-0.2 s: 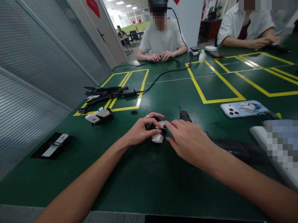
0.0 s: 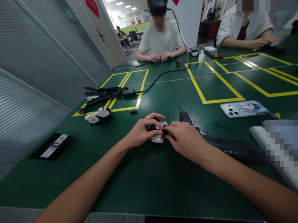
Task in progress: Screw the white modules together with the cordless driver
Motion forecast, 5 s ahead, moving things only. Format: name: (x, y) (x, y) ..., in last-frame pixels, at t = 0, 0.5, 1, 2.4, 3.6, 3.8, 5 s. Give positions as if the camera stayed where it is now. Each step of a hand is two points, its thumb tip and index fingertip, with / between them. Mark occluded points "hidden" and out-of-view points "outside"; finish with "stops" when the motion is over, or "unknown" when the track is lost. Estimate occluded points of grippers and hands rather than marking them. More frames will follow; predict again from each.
white module with blue switch: (159, 133) (161, 134) (159, 132) (159, 132) (163, 132) (164, 129) (166, 129)
black mounting bracket: (151, 129) (152, 132) (151, 131) (151, 132) (152, 131) (150, 130) (109, 141)
small black clip: (164, 131) (167, 132) (146, 116) hidden (133, 120) stops
left hand: (162, 133)/(164, 131) (164, 136)/(166, 131) (144, 117)/(144, 115) (152, 125)/(155, 118) (156, 125)/(159, 118) (153, 123)/(157, 116) (101, 126)/(103, 124)
right hand: (168, 137)/(165, 131) (169, 137)/(166, 133) (169, 135)/(165, 128) (165, 141)/(163, 124) (164, 144)/(166, 114) (166, 141)/(169, 112) (164, 141)/(168, 111)

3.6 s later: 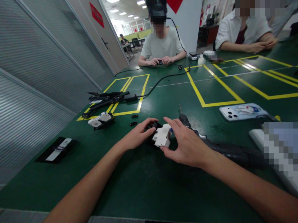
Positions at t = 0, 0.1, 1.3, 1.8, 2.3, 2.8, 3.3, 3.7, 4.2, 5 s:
white module with blue switch: (162, 136) (163, 133) (165, 133) (164, 134) (164, 134) (166, 137) (161, 137) (89, 133) (88, 134) (101, 133)
black mounting bracket: (151, 134) (150, 133) (110, 144) stops
left hand: (156, 128)/(159, 121) (153, 126)/(157, 120) (103, 129)/(105, 128) unknown
right hand: (164, 147)/(165, 118) (165, 144)/(167, 115) (163, 144)/(167, 115) (164, 144)/(167, 116) (164, 144)/(167, 116) (163, 147)/(166, 116) (158, 149)/(165, 117) (159, 143)/(164, 117) (159, 144)/(164, 119) (160, 143)/(162, 128)

